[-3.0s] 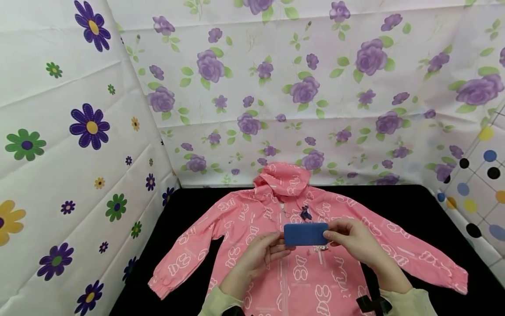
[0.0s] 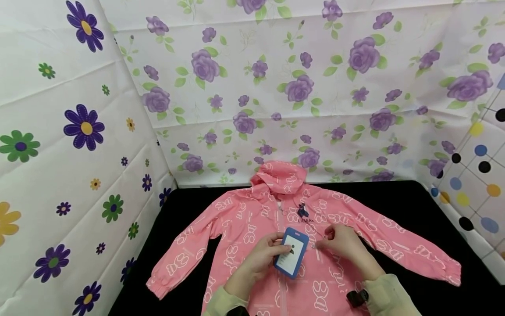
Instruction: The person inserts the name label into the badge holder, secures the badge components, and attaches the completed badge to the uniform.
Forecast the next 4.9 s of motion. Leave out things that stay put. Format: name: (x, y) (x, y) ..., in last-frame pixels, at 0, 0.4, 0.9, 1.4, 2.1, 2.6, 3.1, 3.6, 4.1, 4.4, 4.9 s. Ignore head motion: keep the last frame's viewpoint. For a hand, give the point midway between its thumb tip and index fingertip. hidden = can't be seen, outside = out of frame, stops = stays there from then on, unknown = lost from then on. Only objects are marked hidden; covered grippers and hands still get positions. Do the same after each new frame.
metal badge clip with safety pin: (318, 247) (318, 247) (318, 246) (318, 243) (323, 229) (311, 227) (308, 229) stops
right hand: (316, 237) (316, 242) (316, 244) (316, 239) (315, 228) (308, 223) (304, 222) stops

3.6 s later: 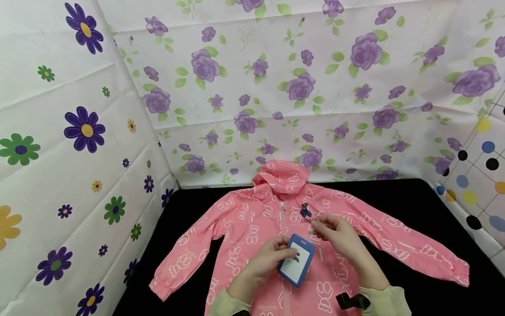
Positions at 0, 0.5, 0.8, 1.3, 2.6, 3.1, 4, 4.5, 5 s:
blue badge holder: (297, 260) (297, 259) (297, 260) (297, 260) (294, 262) (287, 269) (284, 269) (284, 267) (293, 265)
metal badge clip with safety pin: (312, 230) (311, 231) (311, 231) (310, 231) (305, 235) (301, 241) (297, 238) (295, 234) (292, 230)
right hand: (307, 220) (307, 221) (306, 222) (305, 221) (299, 225) stops

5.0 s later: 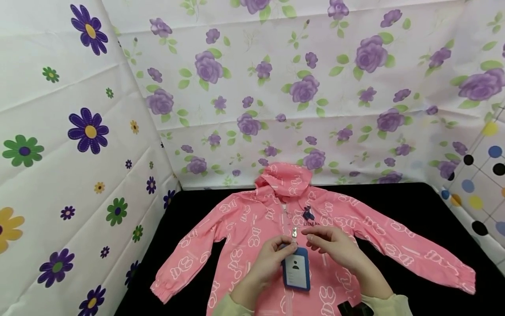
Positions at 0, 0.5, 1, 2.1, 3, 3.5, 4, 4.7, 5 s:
blue badge holder: (296, 269) (299, 272) (300, 276) (305, 276) (305, 261) (304, 265) stops
metal badge clip with safety pin: (295, 233) (298, 236) (301, 240) (305, 241) (307, 234) stops
left hand: (293, 242) (296, 246) (299, 251) (296, 232) (298, 226) stops

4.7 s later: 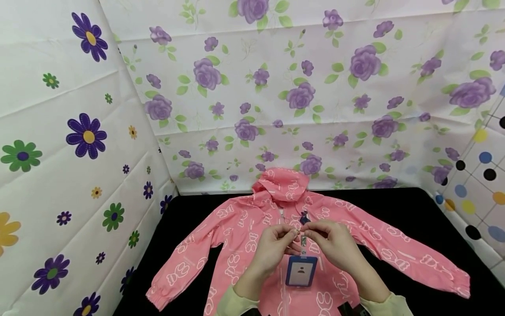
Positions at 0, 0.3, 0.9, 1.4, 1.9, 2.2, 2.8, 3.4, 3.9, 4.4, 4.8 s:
blue badge holder: (301, 271) (301, 271) (303, 271) (306, 268) (310, 262) (312, 258) (315, 257) stops
metal badge clip with safety pin: (303, 241) (302, 241) (304, 241) (305, 238) (307, 234) (307, 230) (311, 230) (311, 227) (316, 226) (311, 222) (311, 226)
left hand: (295, 231) (294, 231) (295, 231) (297, 229) (298, 226) (296, 223) (300, 221) (300, 220) (295, 216) stops
right hand: (298, 229) (298, 229) (299, 228) (301, 226) (303, 221) (305, 218) (305, 219) (308, 218) (312, 216) (308, 215) (307, 218)

